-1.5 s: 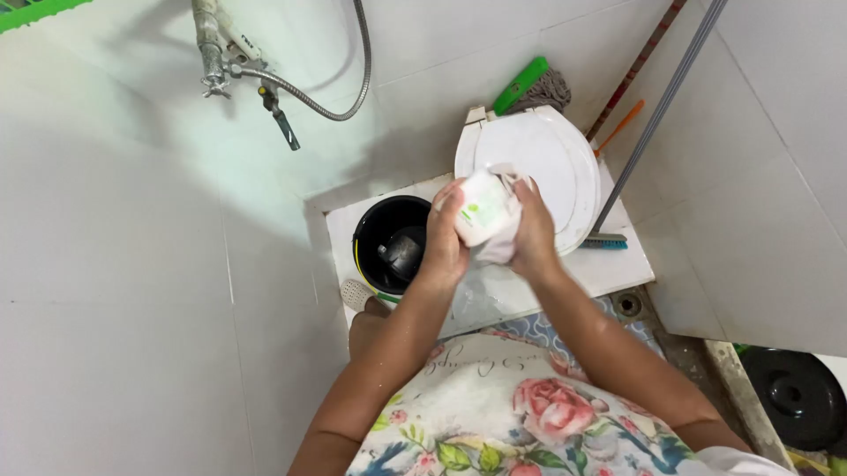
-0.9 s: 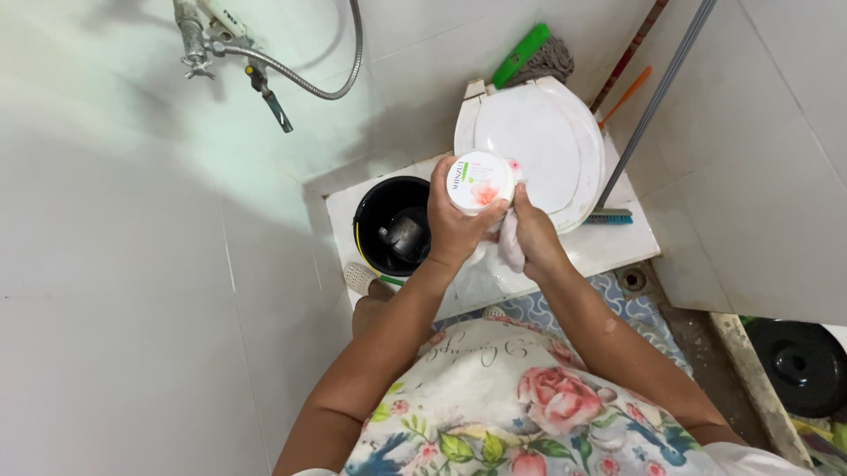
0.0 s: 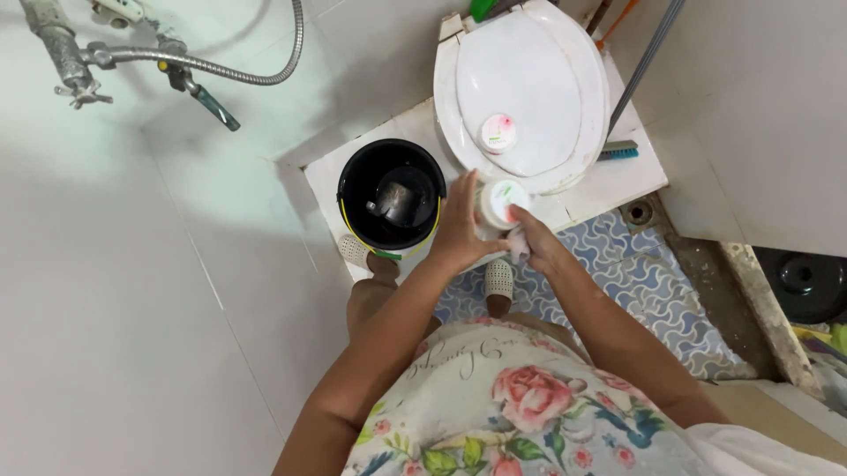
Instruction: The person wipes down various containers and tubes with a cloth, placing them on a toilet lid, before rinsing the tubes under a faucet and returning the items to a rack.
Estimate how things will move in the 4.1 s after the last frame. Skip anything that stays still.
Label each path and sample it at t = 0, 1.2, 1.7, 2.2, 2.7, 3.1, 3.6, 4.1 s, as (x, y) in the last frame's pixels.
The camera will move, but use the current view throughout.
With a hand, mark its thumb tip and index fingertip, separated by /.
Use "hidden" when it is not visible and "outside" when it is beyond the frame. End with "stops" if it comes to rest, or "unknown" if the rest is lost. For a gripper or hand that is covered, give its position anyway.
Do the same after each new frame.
pale pink wiping cloth: (517, 246) (456, 171) outside outside (380, 141) (406, 147) (442, 117) (537, 107)
white jar with orange flower on lid: (502, 205) (521, 157) (521, 157) (521, 157) (521, 157) hidden hidden hidden
green Kahf tube with black cap: hidden outside outside outside (329, 137) (414, 161) (440, 168) (480, 159)
left hand: (506, 249)/(470, 176) (405, 211)/(385, 191) (377, 201)/(365, 189) (356, 206)/(343, 193) (363, 187)/(341, 145) (452, 210)/(421, 160) (474, 220)/(446, 161) (493, 215)/(451, 163)
right hand: (515, 209)/(499, 216) (472, 136)/(458, 143) outside unknown

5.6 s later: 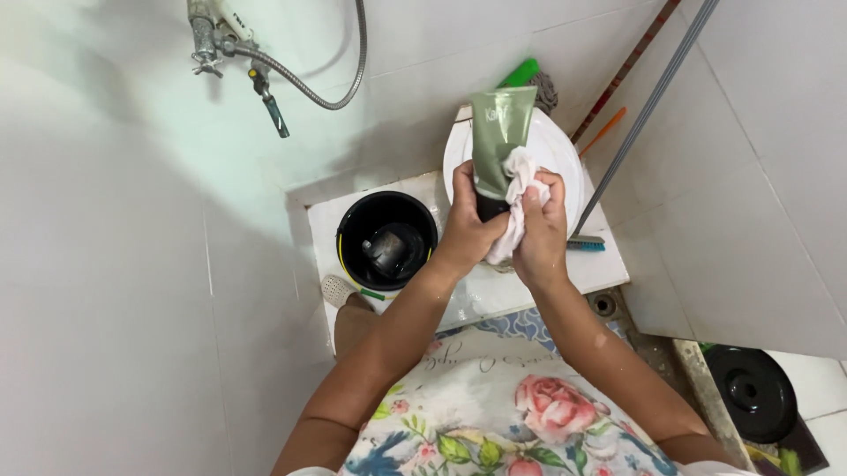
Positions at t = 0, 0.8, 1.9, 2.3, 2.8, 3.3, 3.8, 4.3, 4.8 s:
pale pink wiping cloth: (516, 201) (512, 197) (512, 223) (504, 224) (507, 206) (510, 223) (501, 224) (505, 213) (516, 208)
green Kahf tube with black cap: (499, 148) (476, 150) (472, 171) (470, 173) (482, 165) (490, 166) (472, 173) (477, 165) (467, 172)
left hand: (514, 211)/(487, 163) (484, 181)/(480, 161) (479, 187)/(470, 172) (470, 190)/(473, 173) (488, 185)/(478, 168) (477, 180)/(489, 189) (494, 184)/(477, 176) (501, 177)/(479, 164) (465, 166)/(464, 155)
right hand: (531, 186)/(530, 176) (526, 185)/(520, 171) (530, 189)/(510, 173) (516, 195)/(499, 178) (512, 212)/(507, 184) (522, 203)/(513, 183) (508, 205)/(504, 188) (499, 229)/(496, 207) (514, 220)/(516, 194)

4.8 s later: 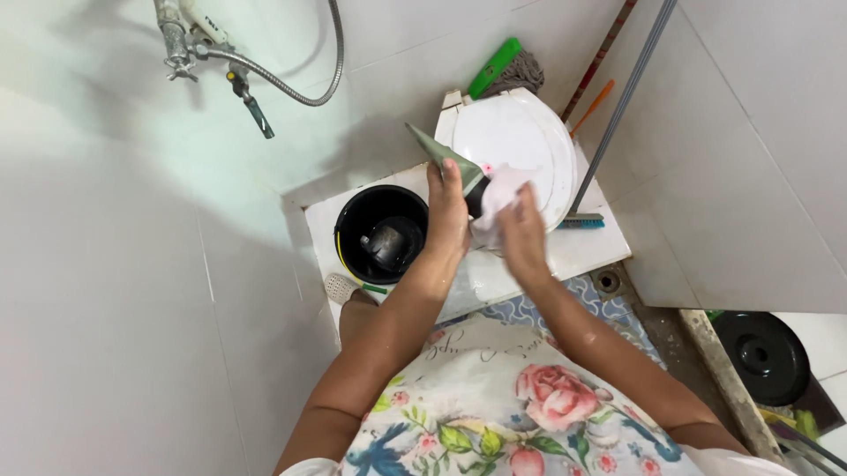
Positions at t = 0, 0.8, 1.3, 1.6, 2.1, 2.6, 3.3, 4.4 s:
pale pink wiping cloth: (502, 196) (501, 194) (501, 198) (493, 206) (497, 221) (504, 221) (500, 257) (532, 201)
green Kahf tube with black cap: (450, 164) (453, 176) (451, 163) (465, 160) (487, 162) (483, 160) (445, 213) (523, 165)
left hand: (446, 158)/(447, 147) (434, 169)/(474, 164) (443, 170)/(471, 163) (468, 182)/(473, 171) (468, 180)/(479, 167) (483, 175)/(475, 168) (441, 224)/(436, 214) (450, 276)/(436, 258)
right hand: (501, 208)/(501, 181) (498, 201)/(499, 180) (495, 202)/(500, 177) (505, 184)/(485, 172) (502, 191)/(496, 173) (520, 185)/(491, 180) (507, 227)/(498, 227) (535, 171)/(537, 169)

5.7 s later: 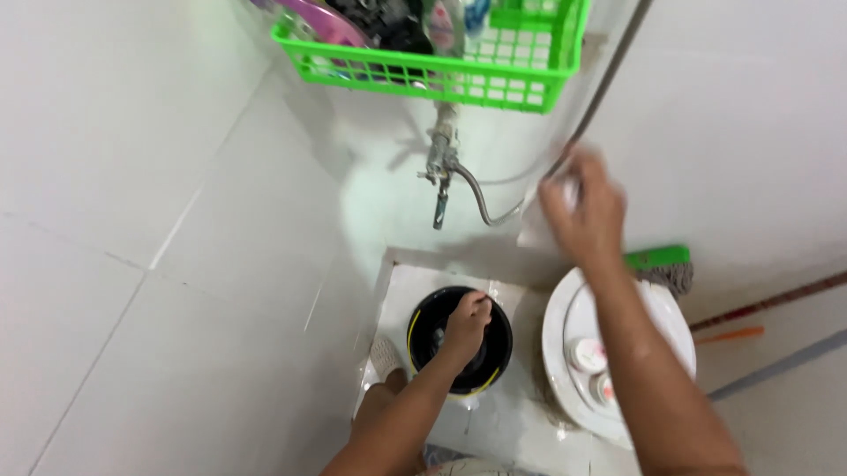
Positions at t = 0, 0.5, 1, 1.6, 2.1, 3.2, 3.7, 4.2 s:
pale pink wiping cloth: (549, 212) (572, 137) (607, 20) (688, 402) (675, 387) (670, 392) (646, 400) (669, 424)
white bottle with red and blue label: (476, 16) outside outside (603, 352) (637, 411) (622, 390) (605, 384) (634, 390)
left hand: (488, 301)/(487, 294) (482, 302)/(479, 295) (485, 294)/(479, 279) (621, 394)/(618, 336) (651, 442)/(656, 403) (639, 418)/(629, 388) (621, 376)/(616, 363) (658, 415)/(632, 372)

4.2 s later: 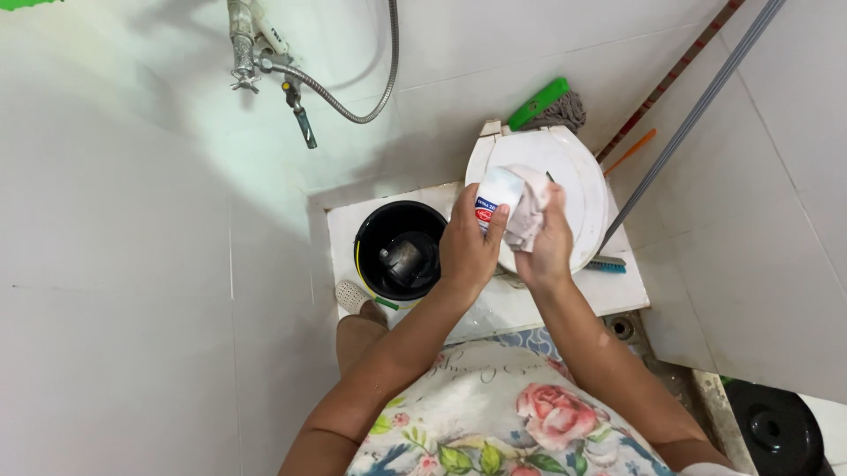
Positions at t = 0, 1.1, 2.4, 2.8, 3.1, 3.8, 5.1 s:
pale pink wiping cloth: (527, 212) (515, 201) (510, 199) (508, 199) (489, 201) (491, 201) (481, 183)
white bottle with red and blue label: (495, 201) (492, 212) (492, 223) (498, 236) (499, 244) (505, 246) (499, 231)
left hand: (505, 207)/(477, 183) (500, 227)/(475, 192) (519, 238)/(485, 213) (513, 256)/(485, 218) (505, 269)/(485, 229) (511, 271)/(494, 233) (508, 247)/(489, 211)
right hand: (554, 191)/(534, 176) (505, 193)/(513, 177) (516, 205)/(519, 204) (494, 195)/(494, 193) (485, 188)/(493, 205) (485, 198)/(495, 206) (516, 171)/(487, 181)

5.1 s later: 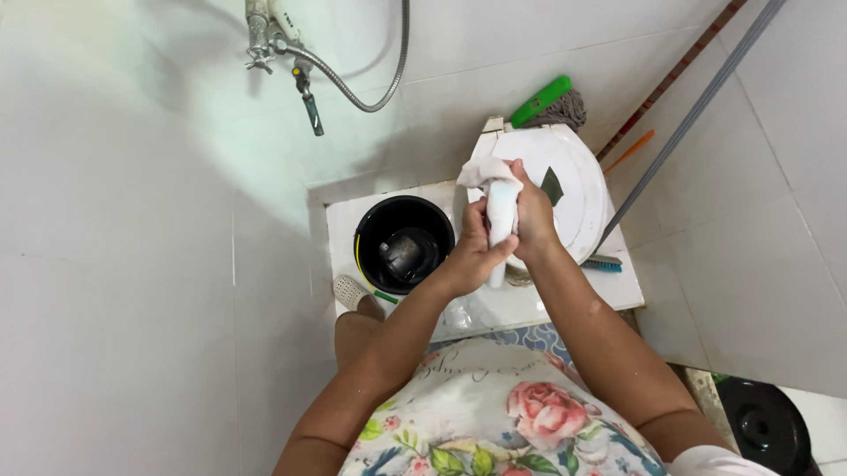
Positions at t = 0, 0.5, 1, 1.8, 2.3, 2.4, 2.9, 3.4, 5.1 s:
pale pink wiping cloth: (484, 173) (495, 213) (511, 213) (506, 280) (531, 235) (537, 221) hidden hidden outside
white bottle with red and blue label: (502, 222) (479, 191) (504, 196) (489, 206) (522, 209) (526, 191) (525, 168) (516, 172) (516, 172)
left hand: (510, 238)/(492, 202) (460, 190)/(475, 180) (497, 206)/(495, 199) (484, 219)/(474, 206) (513, 244)/(500, 218) (502, 245)/(483, 216) (461, 279)/(452, 267) (449, 268)/(441, 258) (350, 193)/(341, 179)
right hand: (520, 162)/(490, 172) (523, 191)/(499, 179) (519, 203)/(494, 197) (511, 255)/(495, 259) (522, 226)/(522, 212) (529, 204)/(537, 189) (530, 186)/(541, 175) (525, 195)/(548, 166) outside

